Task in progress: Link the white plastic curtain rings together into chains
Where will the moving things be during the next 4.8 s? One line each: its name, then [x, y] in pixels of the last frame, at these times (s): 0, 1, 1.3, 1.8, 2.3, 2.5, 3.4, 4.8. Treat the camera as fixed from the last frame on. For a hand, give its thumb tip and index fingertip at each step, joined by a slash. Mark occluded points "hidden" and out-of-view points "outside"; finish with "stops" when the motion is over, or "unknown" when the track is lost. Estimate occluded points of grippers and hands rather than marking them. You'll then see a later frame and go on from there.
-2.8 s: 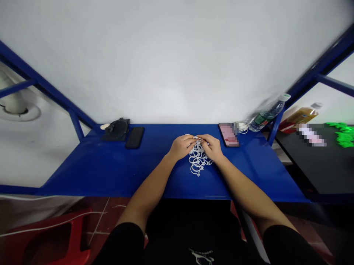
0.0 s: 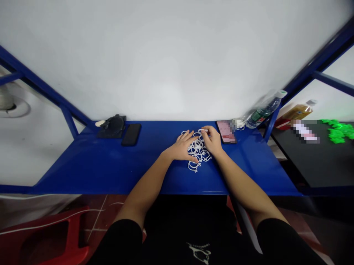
pile of white curtain rings: [198, 152] [195, 147] [193, 147] [190, 141] [190, 139] stops
left hand: [198, 161]/[199, 137] [193, 156]/[191, 134] [193, 163]/[193, 135] [192, 148]/[187, 133] [189, 144]/[186, 131] [190, 148]/[186, 131] [191, 144]/[187, 130] [153, 132]/[155, 134]
right hand: [203, 130]/[201, 129] [195, 135]/[193, 135] [192, 142]/[190, 137] [189, 149]/[188, 135] [191, 151]/[192, 131] [190, 151]/[190, 132] [189, 141]/[190, 129] [214, 131]/[211, 138]

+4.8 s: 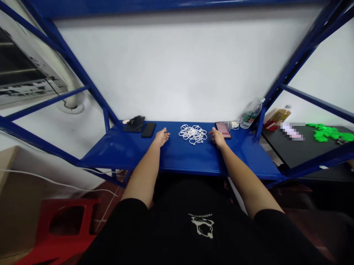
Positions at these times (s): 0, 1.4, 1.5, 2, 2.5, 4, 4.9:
pile of white curtain rings: [193, 133] [193, 133] [193, 133] [190, 132] [192, 129] [187, 115] [187, 115]
right hand: [212, 127]/[211, 134] [202, 129]/[207, 138] [199, 133]/[206, 136] [192, 134]/[195, 125] [196, 124]/[194, 124] [193, 131]/[192, 130] [193, 128]/[193, 129]

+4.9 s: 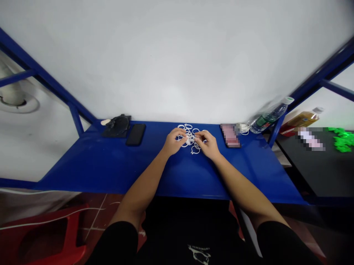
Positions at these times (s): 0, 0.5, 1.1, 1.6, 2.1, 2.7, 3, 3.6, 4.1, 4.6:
white curtain ring: [189, 138] [187, 149] [184, 160] [184, 160] [184, 160] [184, 163] [190, 167] stops
white curtain ring: hidden hidden [192, 142] [192, 142] hidden hidden hidden [200, 161] stops
white curtain ring: hidden hidden hidden hidden hidden hidden [181, 136] [190, 140] [190, 141] [193, 143]
left hand: [186, 137]/[185, 138] [184, 156]/[186, 157] [192, 143]/[191, 144] [192, 141]/[191, 143] [186, 142]/[185, 144] [182, 142]/[184, 142] [181, 138]/[182, 138] [190, 144]/[190, 146] stops
right hand: [194, 138]/[194, 138] [195, 152]/[190, 152] [193, 143]/[191, 143] [193, 142]/[192, 142] [192, 153]/[191, 153] [186, 162]/[183, 161] [188, 159]/[187, 158] [193, 143]/[191, 142] stops

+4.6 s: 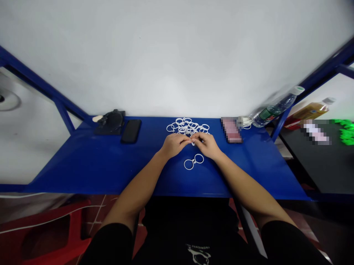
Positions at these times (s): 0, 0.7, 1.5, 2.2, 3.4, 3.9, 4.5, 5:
white curtain ring: [192, 141] [191, 154] [186, 158] stops
white curtain ring: hidden [200, 139] [195, 138] [191, 141] [193, 160] stops
white curtain ring: hidden hidden hidden hidden hidden [193, 140] [200, 146] [205, 151]
left hand: [191, 141]/[189, 141] [195, 157]/[195, 156] [193, 141]/[191, 137] [192, 141]/[192, 141] [197, 154]/[198, 152] [193, 143]/[192, 144] [184, 137]/[183, 134] [180, 144]/[184, 142]
right hand: [192, 139]/[191, 141] [205, 138]/[202, 138] [201, 140]/[199, 140] [195, 140]/[193, 141] [204, 137]/[202, 136] [193, 142]/[194, 142] [201, 147]/[200, 148] [198, 143]/[196, 143]

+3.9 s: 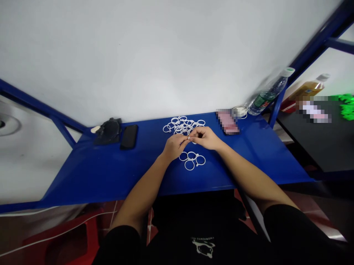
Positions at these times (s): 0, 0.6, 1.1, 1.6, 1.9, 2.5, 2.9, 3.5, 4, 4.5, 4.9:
white curtain ring: [188, 138] [196, 143] [203, 146] [201, 151] stops
white curtain ring: [177, 139] [177, 139] [177, 141] [183, 138] [186, 137] [189, 138] [193, 153] hidden hidden hidden hidden
white curtain ring: hidden hidden hidden hidden hidden hidden [200, 124] [193, 134] [190, 136] [187, 139] hidden
left hand: [190, 140]/[189, 142] [181, 135]/[180, 133] [178, 143]/[182, 141] [184, 136]/[184, 136] [186, 138]/[187, 137] [187, 139]/[187, 140] [193, 151]/[194, 150] [192, 142]/[191, 139] [188, 138]/[189, 135] [185, 138]/[187, 138] [190, 145]/[191, 144]
right hand: [189, 139]/[190, 139] [199, 143]/[198, 144] [195, 139]/[194, 140] [191, 142]/[188, 141] [189, 137]/[188, 138] [191, 137]/[190, 138] [204, 131]/[200, 131] [196, 135]/[191, 133] [192, 137]/[187, 134] [191, 139]/[190, 142] [197, 134]/[192, 133]

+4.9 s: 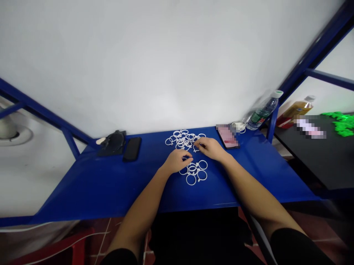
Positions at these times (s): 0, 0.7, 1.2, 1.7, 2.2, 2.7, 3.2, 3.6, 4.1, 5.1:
white curtain ring: [196, 146] [191, 151] [189, 150] [192, 158] [192, 158] hidden hidden hidden hidden hidden
white curtain ring: hidden hidden hidden [201, 141] [202, 142] [192, 152] [190, 154] [190, 154] [191, 158] hidden
white curtain ring: hidden hidden hidden hidden hidden [202, 139] [202, 139] [202, 139] [198, 139] [194, 148]
left hand: [191, 158]/[192, 157] [190, 152]/[190, 151] [189, 152]/[188, 152] [187, 154]/[187, 151] [188, 155]/[188, 151] [191, 154]/[192, 147] [191, 152]/[190, 152] [190, 149]/[189, 151] [191, 154]/[191, 153] [192, 156]/[194, 148]
right hand: [198, 147]/[193, 146] [190, 151]/[189, 151] [191, 151]/[190, 152] [204, 142]/[203, 139] [204, 145]/[204, 145] [196, 152]/[193, 152] [189, 151]/[192, 150] [189, 150]/[193, 148] [203, 139]/[200, 137] [195, 148]/[191, 145]

